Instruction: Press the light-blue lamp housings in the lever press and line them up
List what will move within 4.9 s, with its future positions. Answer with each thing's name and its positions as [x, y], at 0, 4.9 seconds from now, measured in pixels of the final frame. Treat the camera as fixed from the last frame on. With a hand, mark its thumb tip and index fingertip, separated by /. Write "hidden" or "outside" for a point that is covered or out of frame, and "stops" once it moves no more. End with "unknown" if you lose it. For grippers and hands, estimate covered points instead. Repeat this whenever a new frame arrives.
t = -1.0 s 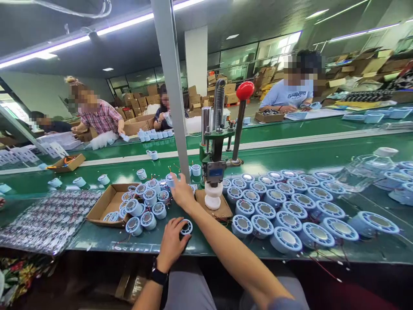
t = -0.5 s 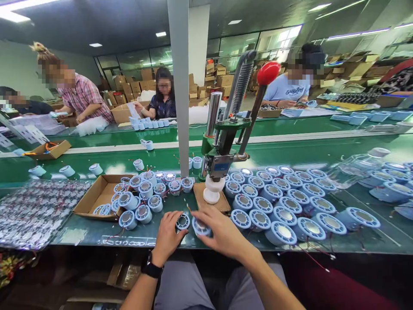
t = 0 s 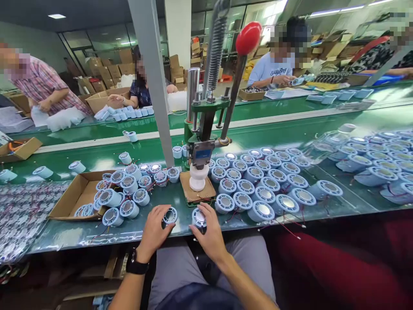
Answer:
left hand: [171, 222]/[171, 207] [103, 174]/[97, 184]
right hand: [194, 225]/[196, 208] [247, 147]/[245, 141]

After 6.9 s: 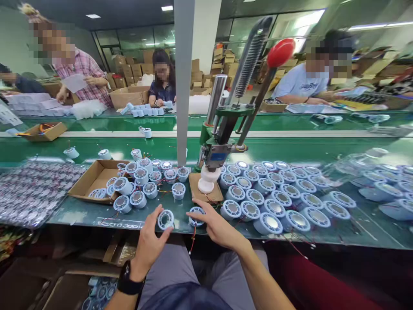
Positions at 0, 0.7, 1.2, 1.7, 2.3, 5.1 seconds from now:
press lever with red knob: [263, 90] [263, 90] [263, 90] [253, 101] [266, 184] [263, 94]
light-blue lamp housing: [196, 217] [195, 219] [194, 219] [199, 181] [206, 183] hidden
light-blue slotted ring: [166, 220] [196, 215] [194, 216] [198, 178] hidden hidden
left hand: [167, 225]/[160, 207] [194, 224]/[194, 202] [196, 223]/[191, 203] [207, 185]/[201, 172] [212, 188]/[206, 169] [173, 209]/[181, 199]
right hand: [213, 230]/[187, 217] [194, 223]/[202, 204] [197, 225]/[196, 206] [293, 17]/[263, 43] [293, 218]/[278, 211] unknown

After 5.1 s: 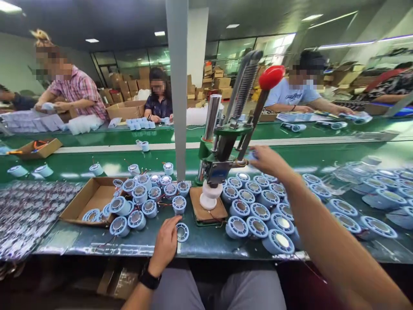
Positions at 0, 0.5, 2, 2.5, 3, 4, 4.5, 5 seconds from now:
press lever with red knob: [258, 110] [258, 110] [248, 118] hidden hidden [258, 109] stops
light-blue lamp housing: hidden [206, 238] [209, 200] [208, 199] [209, 198] [215, 203] [362, 260] [385, 234]
light-blue slotted ring: [181, 232] [182, 232] hidden hidden hidden [221, 205] [393, 271] [388, 230]
left hand: [174, 229]/[182, 217] [182, 240]/[182, 220] [213, 199]/[209, 185] [215, 205]/[207, 184] [188, 213]/[193, 196] unknown

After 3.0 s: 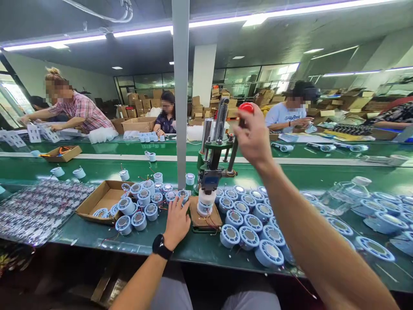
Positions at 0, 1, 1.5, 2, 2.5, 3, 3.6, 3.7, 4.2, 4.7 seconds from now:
light-blue lamp housing: [205, 206] [207, 208] [318, 262] [370, 253] stops
light-blue slotted ring: hidden [207, 205] [327, 266] [371, 248] stops
light-blue lamp housing: [177, 211] [177, 211] [177, 211] [177, 211] [176, 211] [189, 242] stops
light-blue slotted ring: hidden hidden hidden [170, 236] [167, 239] [168, 234] [190, 237] stops

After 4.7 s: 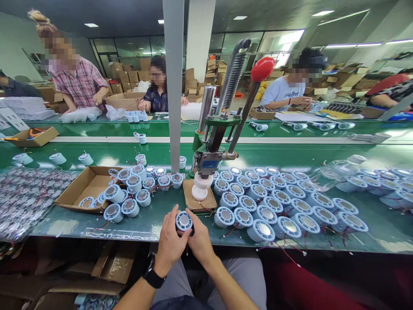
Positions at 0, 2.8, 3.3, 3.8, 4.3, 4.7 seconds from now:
light-blue lamp housing: hidden [250, 155] [195, 231] [198, 224] stops
left hand: [185, 229]/[180, 208] [92, 185]/[89, 184] [96, 187]/[93, 186] unknown
right hand: [184, 231]/[184, 211] [247, 154]/[251, 151] [202, 243]/[187, 237] [195, 229]/[190, 218] [195, 230]/[192, 218] [194, 230]/[194, 212]

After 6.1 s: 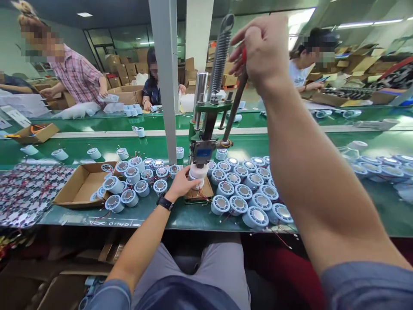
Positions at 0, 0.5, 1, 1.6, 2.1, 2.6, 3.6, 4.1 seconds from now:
press lever with red knob: [237, 96] [265, 108] [250, 176] [239, 91] stops
light-blue lamp housing: [196, 181] [197, 181] [197, 180] [180, 194] [175, 186] [167, 184] stops
light-blue slotted ring: hidden hidden hidden [181, 193] [174, 187] [167, 181] stops
light-blue lamp housing: [221, 154] [221, 154] hidden hidden hidden [203, 225] [200, 214] [195, 215]
left hand: [200, 181]/[197, 167] [203, 183]/[200, 168] [203, 187]/[188, 164] [182, 200]/[181, 183] [177, 193]/[177, 180] [99, 187]/[98, 189] [178, 213]/[181, 198] [179, 210]/[178, 194]
right hand: [266, 14]/[240, 53] [309, 50]/[268, 57] [255, 206]/[247, 198] [224, 139]/[228, 137] unknown

